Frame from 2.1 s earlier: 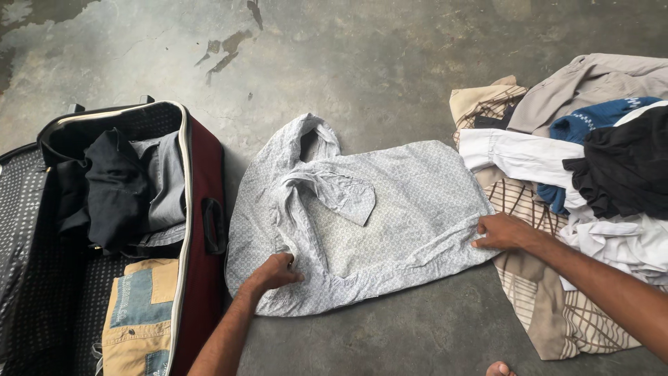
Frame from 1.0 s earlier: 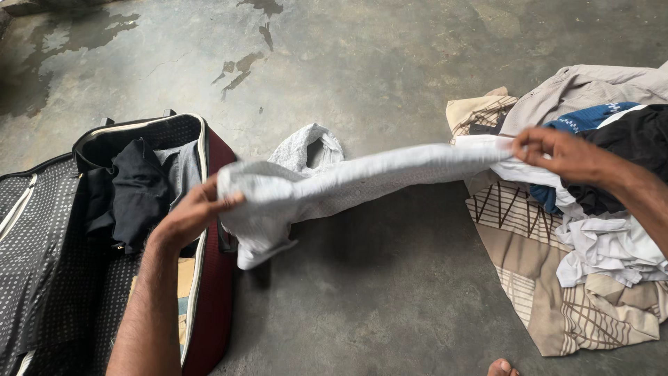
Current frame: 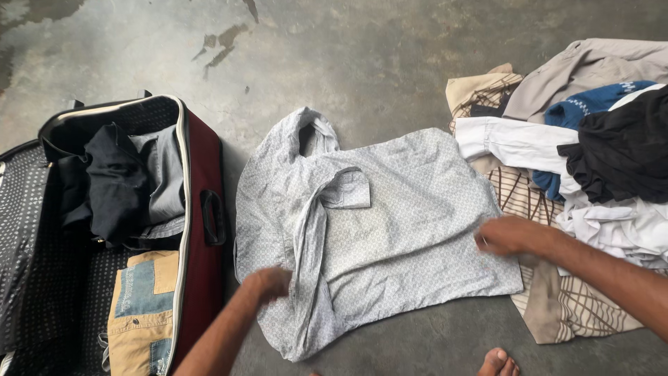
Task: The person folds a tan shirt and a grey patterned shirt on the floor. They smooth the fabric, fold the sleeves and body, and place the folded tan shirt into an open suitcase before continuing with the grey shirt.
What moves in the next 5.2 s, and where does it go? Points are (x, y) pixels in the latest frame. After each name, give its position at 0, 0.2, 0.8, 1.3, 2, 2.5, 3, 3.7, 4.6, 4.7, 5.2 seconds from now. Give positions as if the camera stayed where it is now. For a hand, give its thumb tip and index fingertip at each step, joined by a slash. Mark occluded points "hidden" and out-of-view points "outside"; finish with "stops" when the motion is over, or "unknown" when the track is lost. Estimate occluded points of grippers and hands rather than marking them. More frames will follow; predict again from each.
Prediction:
grey patterned shirt: (367, 232) (370, 233) (365, 227) (366, 226) (365, 222) (363, 219) (362, 222) (363, 216) (360, 202) (358, 201) (357, 212)
left hand: (284, 292)/(285, 290) (287, 230)/(281, 222) (259, 197)/(258, 199) (277, 202)/(272, 201) (235, 184)/(232, 187) (283, 189)/(280, 183) (267, 189)/(266, 192) (283, 164)/(268, 159) (321, 218)/(307, 204) (344, 226)/(331, 207) (293, 254)/(270, 231)
right hand: (483, 250)/(485, 247) (467, 200)/(468, 192) (452, 148)/(456, 147) (447, 149)/(451, 136) (451, 143)/(456, 138) (393, 178)/(390, 166) (395, 166)/(397, 166) (425, 128)/(428, 121) (441, 211)/(443, 180) (446, 223)/(446, 192) (490, 280)/(481, 274)

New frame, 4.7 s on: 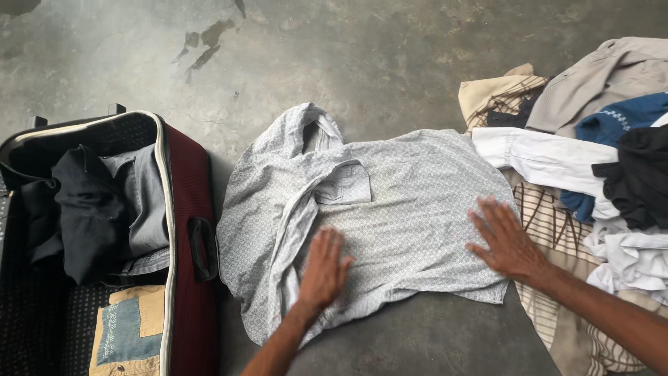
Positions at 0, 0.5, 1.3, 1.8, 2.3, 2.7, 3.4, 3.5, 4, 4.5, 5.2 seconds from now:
grey patterned shirt: (367, 221) (367, 235) (374, 237) (375, 224) (377, 219) (373, 220) (377, 220) (372, 221) (365, 224) (376, 239) (382, 229)
left hand: (354, 256)/(339, 233) (298, 285)/(271, 259) (274, 311)/(271, 306) (263, 228)/(249, 226) (287, 307)/(269, 305) (258, 281)/(258, 281) (261, 222)/(249, 218) (284, 209)/(269, 195) (324, 191)/(318, 188) (353, 217)/(334, 191) (282, 277)/(286, 272)
right hand: (466, 250)/(466, 215) (513, 311)/(503, 304) (527, 307)/(524, 300) (500, 224)/(496, 215) (499, 233)/(516, 214) (513, 236)/(515, 221) (500, 227)/(508, 213) (484, 222)/(488, 208) (429, 217)/(429, 199) (397, 183)/(393, 153) (511, 180)/(517, 164)

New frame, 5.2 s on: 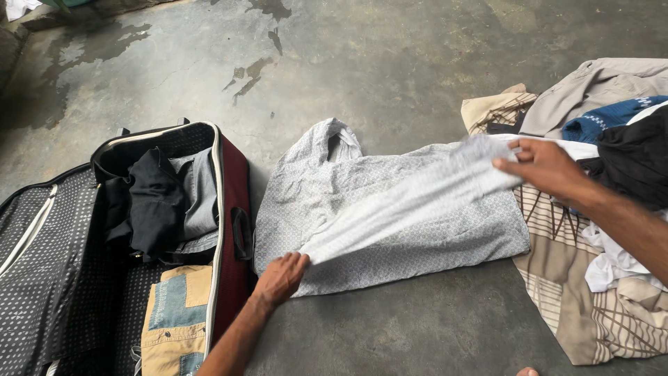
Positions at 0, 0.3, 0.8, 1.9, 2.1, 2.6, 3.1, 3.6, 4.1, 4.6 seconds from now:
grey patterned shirt: (388, 217) (378, 216) (376, 217) (396, 237) (398, 229) (394, 223) (398, 245) (398, 256) (402, 251) (395, 257)
left hand: (298, 266)/(302, 262) (307, 283)/(314, 275) (316, 296)/(318, 275) (296, 187)/(289, 177) (292, 174)/(275, 162) (281, 159)/(281, 163) (281, 219)/(283, 223) (293, 207)/(287, 207) (337, 191)/(339, 182) (348, 276)/(355, 267)
right hand: (496, 165)/(502, 155) (511, 210)/(515, 200) (501, 229)/(507, 201) (473, 171)/(459, 159) (458, 168)/(454, 162) (462, 150)/(466, 152) (497, 181)/(493, 176) (491, 213)/(487, 205) (431, 204)/(422, 173) (385, 254)/(376, 250)

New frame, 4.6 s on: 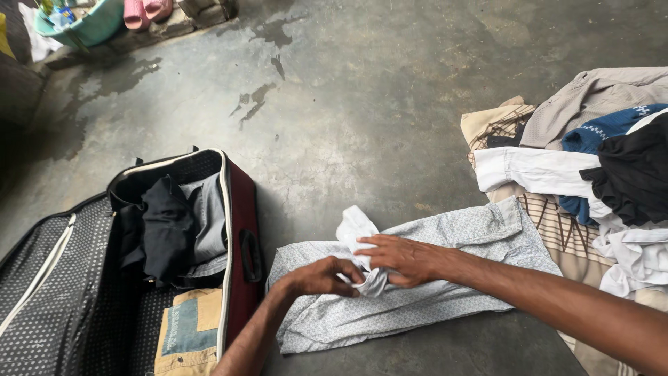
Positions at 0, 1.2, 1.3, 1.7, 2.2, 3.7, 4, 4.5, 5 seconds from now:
grey patterned shirt: (402, 274) (401, 277) (403, 278) (406, 274) (405, 274) (408, 269) (412, 270) (424, 263) (380, 270)
left hand: (355, 294)/(361, 284) (334, 280)/(335, 277) (334, 282)/(335, 278) (330, 286)/(330, 282) (326, 286)/(323, 281) (391, 276)/(390, 245) (389, 276)/(391, 246) (400, 270)/(397, 241) (382, 261)/(377, 235)
right hand: (392, 271)/(382, 267) (473, 283)/(460, 273) (464, 279)/(450, 260) (474, 270)/(465, 264) (545, 228)/(530, 216) (501, 224)/(526, 212) (514, 222)/(530, 209) (514, 209)/(530, 190) (430, 240)/(434, 214)

